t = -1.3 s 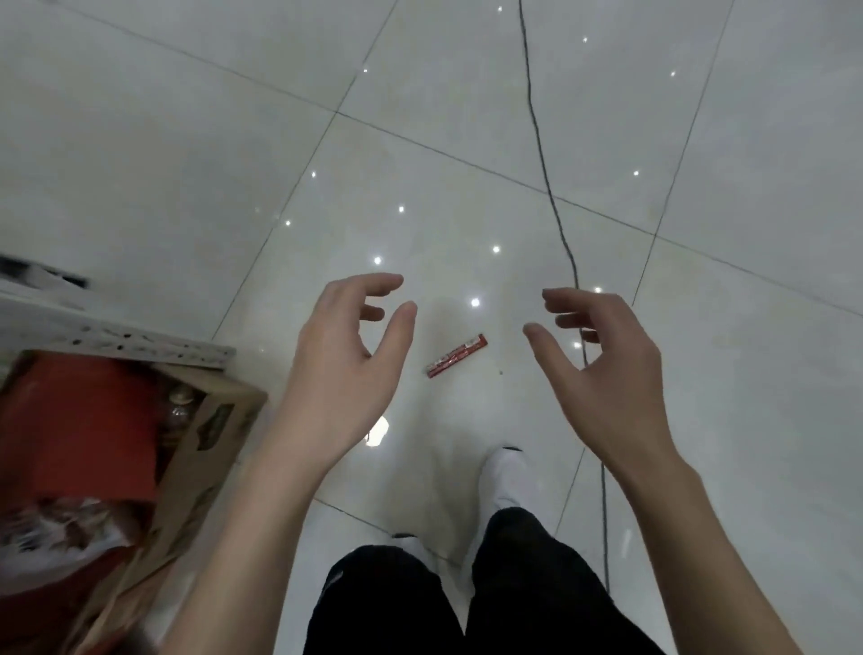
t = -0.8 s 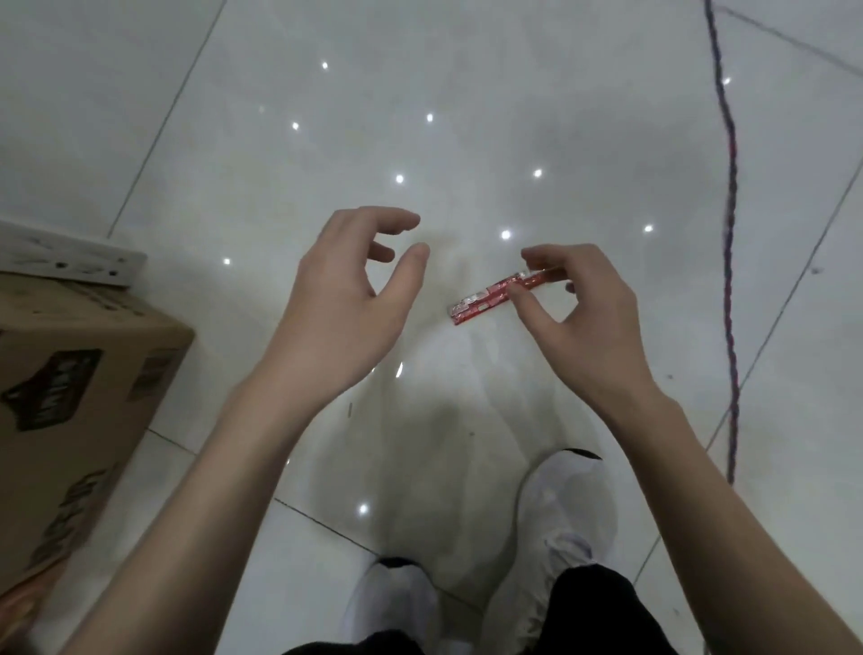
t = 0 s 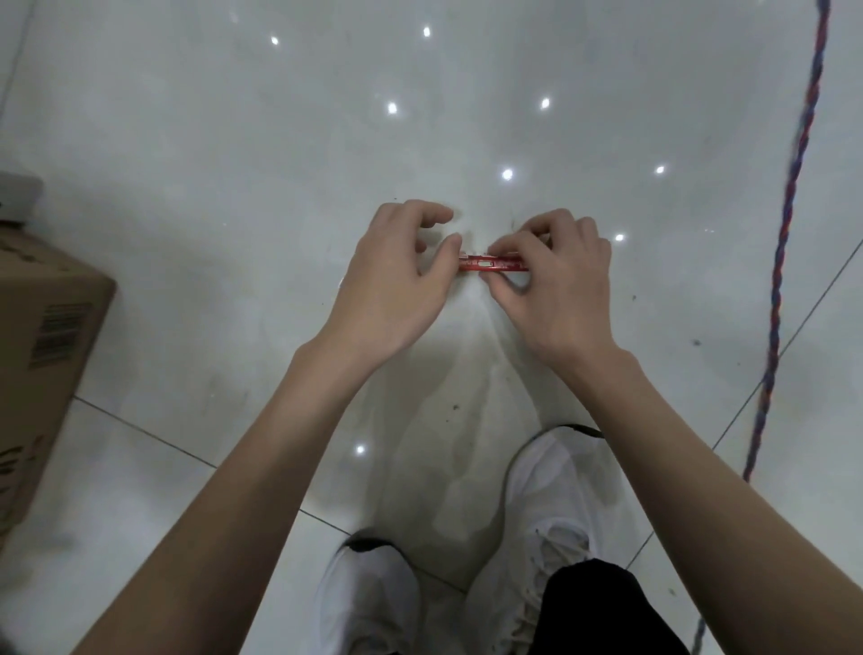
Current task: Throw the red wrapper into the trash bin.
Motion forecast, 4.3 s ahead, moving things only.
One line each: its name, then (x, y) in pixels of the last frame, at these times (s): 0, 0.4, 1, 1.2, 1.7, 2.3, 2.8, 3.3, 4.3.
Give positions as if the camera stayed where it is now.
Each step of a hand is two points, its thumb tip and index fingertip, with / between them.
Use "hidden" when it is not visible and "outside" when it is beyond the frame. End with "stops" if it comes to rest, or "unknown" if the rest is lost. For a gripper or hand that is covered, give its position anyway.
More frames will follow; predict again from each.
red coffee sachet wrapper: (502, 263) (561, 194) hidden hidden hidden hidden hidden hidden hidden
left hand: (454, 236)/(451, 216) (417, 149)/(421, 113) unknown
right hand: (491, 267)/(501, 254) (544, 208)/(551, 195) unknown

